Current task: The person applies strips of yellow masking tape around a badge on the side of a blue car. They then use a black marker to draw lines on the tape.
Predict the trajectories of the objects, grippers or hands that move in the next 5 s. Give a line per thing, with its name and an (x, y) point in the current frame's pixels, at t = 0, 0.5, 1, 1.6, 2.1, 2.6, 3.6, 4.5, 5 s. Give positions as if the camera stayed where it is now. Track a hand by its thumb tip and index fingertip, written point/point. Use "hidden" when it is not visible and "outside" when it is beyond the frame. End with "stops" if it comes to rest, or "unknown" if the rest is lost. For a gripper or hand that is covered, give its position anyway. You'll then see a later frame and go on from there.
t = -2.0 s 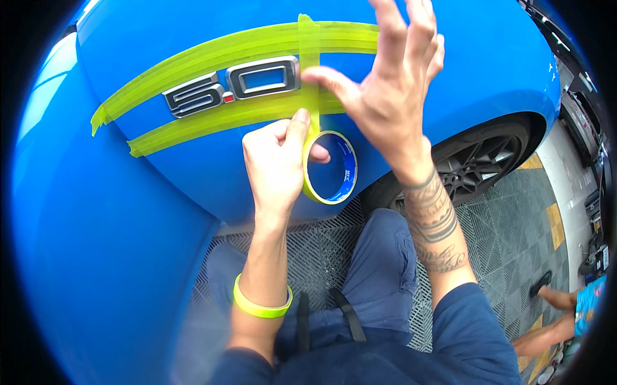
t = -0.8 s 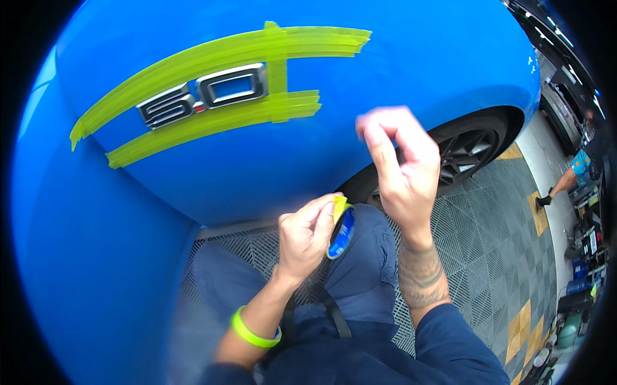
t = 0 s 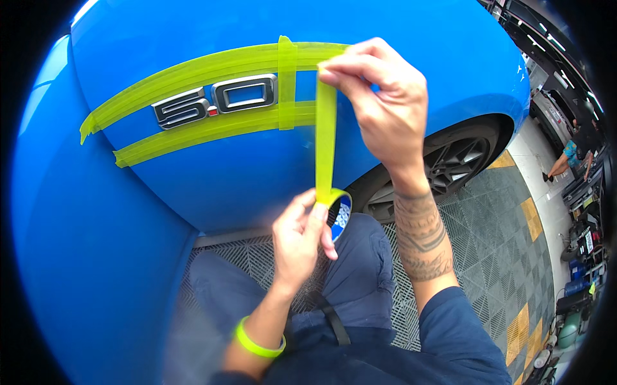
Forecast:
yellow masking tape roll: (335, 216) (308, 203) (308, 204) (304, 192) (374, 271) (248, 228) (197, 209) (201, 207) (206, 206)
yellow masking tape roll: (259, 341) (249, 324) (251, 324) (253, 312) (275, 324) (224, 356) (194, 329) (192, 321) (191, 318)
left hand: (323, 205)/(327, 191) (295, 166)/(301, 177) (293, 166)/(299, 180) (287, 151)/(297, 167) (384, 235)/(386, 246) (243, 216)/(236, 195) (178, 164)/(187, 182) (182, 161)/(189, 182) (185, 160)/(190, 179)
right hand: (327, 73)/(326, 67) (299, 50)/outside (292, 46)/(315, 5) (284, 128)/(324, 34) (282, 135)/(313, 44) (237, 198)/(241, 194) (138, 83)/(139, 76) stops

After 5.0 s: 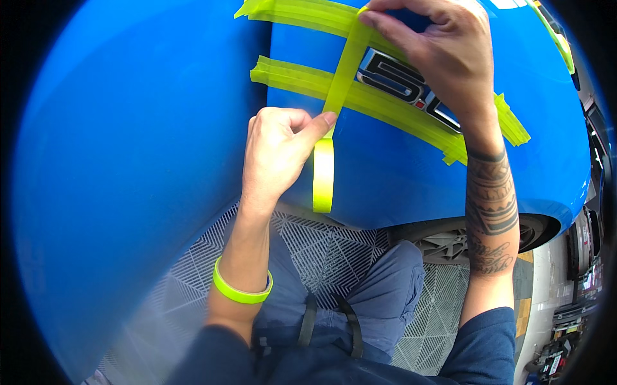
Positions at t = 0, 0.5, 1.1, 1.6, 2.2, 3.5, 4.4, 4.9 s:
yellow masking tape roll: (323, 176) (329, 175) (332, 168) (341, 226) (322, 220) (309, 181) (306, 180) (353, 278)
yellow masking tape roll: (242, 286) (243, 284) (249, 292) (240, 301) (231, 344) (237, 304) (242, 299) (249, 322)
left hand: (329, 119)/(317, 140) (331, 117)/(318, 137) (317, 119)/(324, 133) (350, 194)/(354, 202) (315, 210)/(298, 170) (317, 142)/(318, 152) (311, 133)/(317, 154) (376, 247)/(370, 265)
right hand: (371, 18)/(370, 11) outside (325, 109)/(357, 19) (323, 112)/(334, 23) (316, 191)/(326, 189) (369, 15)/outside (327, 115)/(338, 17) (322, 121)/(335, 24)

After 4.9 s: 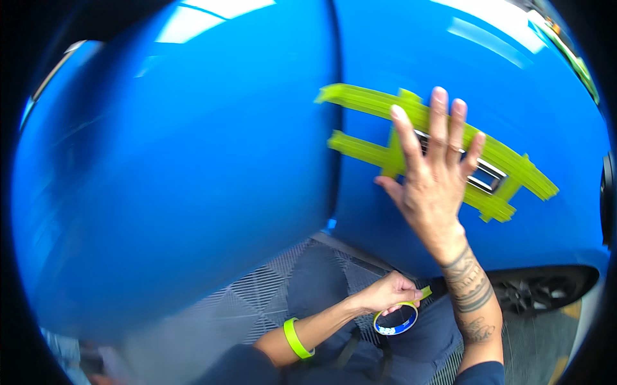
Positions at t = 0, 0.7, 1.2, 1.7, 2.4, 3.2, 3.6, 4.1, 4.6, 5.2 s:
yellow masking tape roll: (396, 318) (341, 313) (341, 305) (338, 292) (343, 298) (348, 290) (371, 242) (367, 214) (377, 201) hidden
yellow masking tape roll: (297, 339) (266, 384) (269, 384) (270, 371) (276, 368) (274, 380) (277, 354) (282, 331) (290, 324) (292, 320)
left hand: (421, 293)/(414, 308) (350, 292)/(345, 261) (346, 291)/(343, 264) (339, 298)/(339, 279) (342, 298)/(338, 296) (339, 293)/(333, 270) (364, 232)/(366, 204) (364, 214)/(370, 186) (378, 202)/(387, 171) (379, 194)/(386, 172)
right hand: (387, 183)/(395, 109) (353, 289)/(352, 291) (356, 289)/(356, 289) (356, 278)/(352, 276) (356, 277)/(359, 278) (374, 264)/(378, 264) (411, 165)/(418, 164) (399, 94)/(409, 95) (400, 91)/(409, 91) (388, 162)/(392, 91)

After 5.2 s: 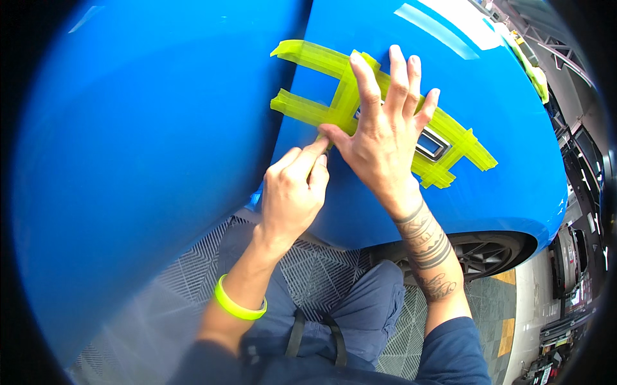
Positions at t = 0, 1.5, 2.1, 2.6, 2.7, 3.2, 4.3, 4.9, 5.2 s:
yellow masking tape roll: hidden (294, 220) (336, 239) (589, 186) hidden outside hidden hidden hidden
yellow masking tape roll: (240, 301) (237, 335) (237, 341) (272, 339) (258, 331) (237, 318) (279, 311) (275, 258) (288, 234)
left hand: (320, 157)/(328, 136) (307, 228)/(271, 197) (322, 264)/(320, 255) (399, 269)/(393, 193) (392, 266)/(391, 210) (311, 273)/(310, 268) (296, 304)/(296, 298) (301, 246)/(299, 241) (290, 235)/(292, 245)
right hand: (329, 126)/(352, 56) (318, 191)/(320, 194) (365, 231)/(397, 213) (559, 125)/(559, 118) unknown

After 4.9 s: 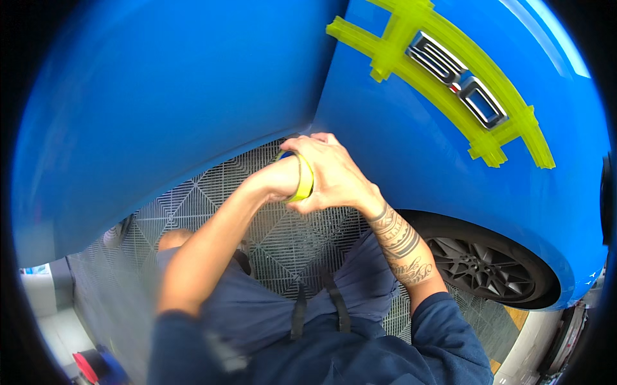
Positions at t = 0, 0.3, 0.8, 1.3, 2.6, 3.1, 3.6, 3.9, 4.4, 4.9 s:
yellow masking tape roll: (298, 176) (318, 157) (355, 166) (350, 185) (363, 182) (407, 177) (381, 166) (377, 162) (357, 145) (342, 100)
left hand: (328, 173)/(329, 169) (316, 156)/(318, 168) (348, 187)/(362, 176) (364, 188)/(359, 195) (359, 194)/(348, 187) (400, 201)/(406, 191) (387, 193)/(400, 177) (385, 188)/(391, 175) (369, 164)/(370, 152) (336, 107)/(343, 82)
right hand: (294, 202)/(287, 149) (330, 150)/(310, 148) (350, 165)/(339, 161) (349, 180)/(342, 175) (368, 194)/(373, 183) (419, 200)/(427, 189) (399, 188)/(407, 181) (395, 182)/(402, 175) (379, 155)/(385, 146) (404, 43)/(410, 44)

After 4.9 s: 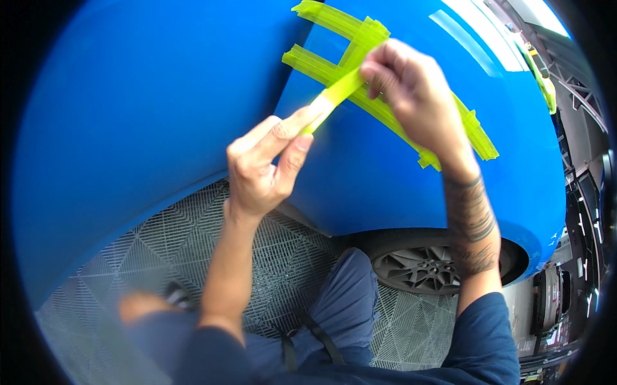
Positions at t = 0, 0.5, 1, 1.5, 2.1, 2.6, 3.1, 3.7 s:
yellow masking tape roll: (307, 123) (295, 126) hidden hidden hidden (338, 205) (292, 149) (295, 137)
left hand: (300, 131)/(307, 105) (292, 122)/(302, 93) (305, 128)/(317, 95) (306, 127)/(316, 101) (311, 118)/(313, 95) (348, 185)/(354, 176) (318, 154)/(296, 110) (291, 124)/(301, 102)
right hand: (365, 68)/(370, 69) (364, 10)/(367, 13) (369, 18)/outside (373, 14)/outside (336, 70)/outside (336, 71)/(314, 1) (339, 112)/(341, 115) (359, 14)/(361, 11)

